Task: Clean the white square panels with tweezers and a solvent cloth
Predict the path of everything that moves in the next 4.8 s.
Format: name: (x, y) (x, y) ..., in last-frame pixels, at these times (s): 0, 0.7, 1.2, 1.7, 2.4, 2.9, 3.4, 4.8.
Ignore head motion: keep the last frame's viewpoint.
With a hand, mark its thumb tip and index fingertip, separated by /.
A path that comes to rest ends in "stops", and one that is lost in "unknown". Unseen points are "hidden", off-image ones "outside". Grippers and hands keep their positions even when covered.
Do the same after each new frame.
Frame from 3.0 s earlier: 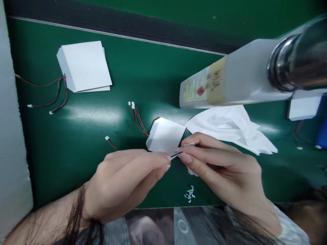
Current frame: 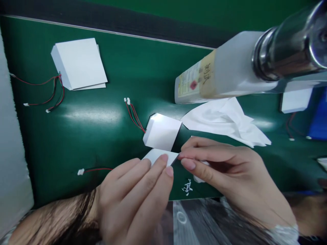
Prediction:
white square panel with wire lead: (157, 159) (161, 159) (162, 159) (172, 158) (167, 159) (170, 153) (168, 154) (157, 159)
small white cleaning cloth: (200, 176) (200, 172) (202, 166) (200, 175) (201, 177) (195, 170) (194, 174) (196, 172)
left hand: (163, 192)/(176, 173) (168, 195)/(177, 177) (170, 196)/(181, 181) (156, 181)/(169, 167) (163, 196)/(175, 171) unknown
right hand: (179, 165)/(174, 160) (179, 164)/(177, 169) (181, 157)/(180, 167) (178, 157)/(178, 162) (177, 158)/(179, 166) (177, 148)/(177, 159) (175, 157)/(170, 159) (173, 151)/(174, 160)

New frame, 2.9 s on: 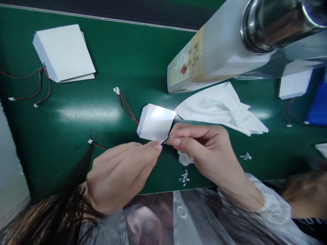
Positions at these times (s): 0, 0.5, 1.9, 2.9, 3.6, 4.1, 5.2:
white square panel with wire lead: (161, 142) (159, 143) (149, 150) (146, 155) (143, 159) (142, 158) (136, 150)
small white cleaning cloth: (186, 158) (184, 161) (188, 160) (184, 160) (188, 165) (188, 166) (200, 153)
thin white edge strip: hidden hidden hidden (166, 142) (169, 149) (169, 151) (171, 160)
right hand: (168, 137)/(168, 147) (165, 145)/(160, 148) (165, 141)/(166, 150) (168, 143)/(171, 154) (173, 151)/(176, 163) (173, 153)/(179, 165) (179, 166)/(191, 181)

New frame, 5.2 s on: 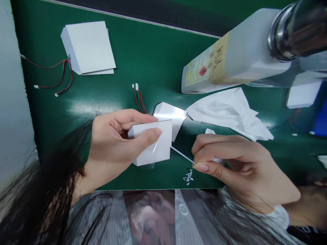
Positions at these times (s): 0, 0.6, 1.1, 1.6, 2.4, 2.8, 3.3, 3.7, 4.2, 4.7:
white square panel with wire lead: (151, 143) (149, 139) (149, 139) (152, 140) (144, 143) (142, 139) (145, 149) (147, 146) (150, 142) (150, 143)
small white cleaning cloth: (214, 150) (215, 152) (211, 144) (222, 154) (228, 165) (224, 184) (247, 223) (223, 200) (219, 169) (207, 159)
thin white edge strip: (183, 155) (183, 158) (187, 166) (202, 177) (193, 175) (188, 174) hidden hidden hidden hidden
left hand: (161, 130)/(159, 124) (157, 124)/(154, 118) (157, 125)/(154, 118) (156, 123)/(151, 115) (154, 133)/(148, 117) (152, 131)/(146, 115) (158, 143)/(152, 125) (162, 141)/(155, 127) (158, 134)/(158, 126) (160, 135)/(159, 128)
right hand: (192, 161)/(203, 176) (196, 167)/(206, 183) (206, 179)/(217, 196) (220, 190)/(226, 205) (198, 180)/(193, 181) (186, 190)/(184, 173) (299, 243)/(292, 211) (232, 176)/(232, 163) (205, 133)/(203, 113) (186, 122)/(189, 111)

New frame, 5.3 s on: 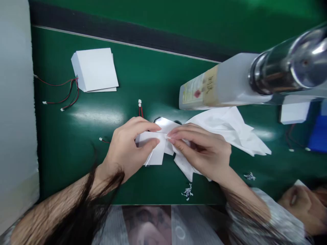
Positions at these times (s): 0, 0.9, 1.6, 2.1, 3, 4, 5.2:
small white cleaning cloth: (186, 163) (182, 164) (182, 160) (181, 162) (187, 159) (182, 170) (181, 175)
right hand: (173, 139)/(169, 143) (169, 151)/(186, 146) (171, 135)/(199, 137) (170, 136)/(200, 137) (180, 132)/(215, 133) (170, 154)/(192, 153) (166, 160)/(184, 160)

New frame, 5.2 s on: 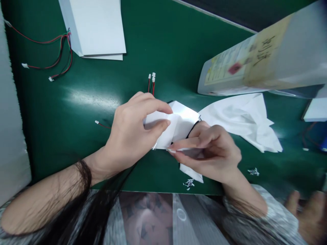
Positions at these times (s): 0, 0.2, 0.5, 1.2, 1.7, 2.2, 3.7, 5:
white square panel with wire lead: (161, 131) (161, 131) (161, 131) (161, 130) (160, 130) (161, 131) (160, 132) (155, 135)
small white cleaning cloth: (192, 167) (191, 164) (192, 168) (197, 154) (195, 154) (196, 152) (196, 169) (192, 190)
left hand: (160, 120)/(171, 116) (162, 120)/(170, 116) (161, 120)/(169, 116) (162, 119)/(169, 114) (162, 123)/(169, 118) (162, 122)/(169, 117) (160, 123)/(168, 118) (159, 126)/(166, 120)
right hand: (172, 149)/(198, 151) (175, 147)/(205, 151) (174, 150)/(198, 158) (182, 119)/(223, 123) (181, 116)/(215, 124) (182, 116)/(218, 127) (170, 156)/(176, 165) (175, 175)/(200, 174)

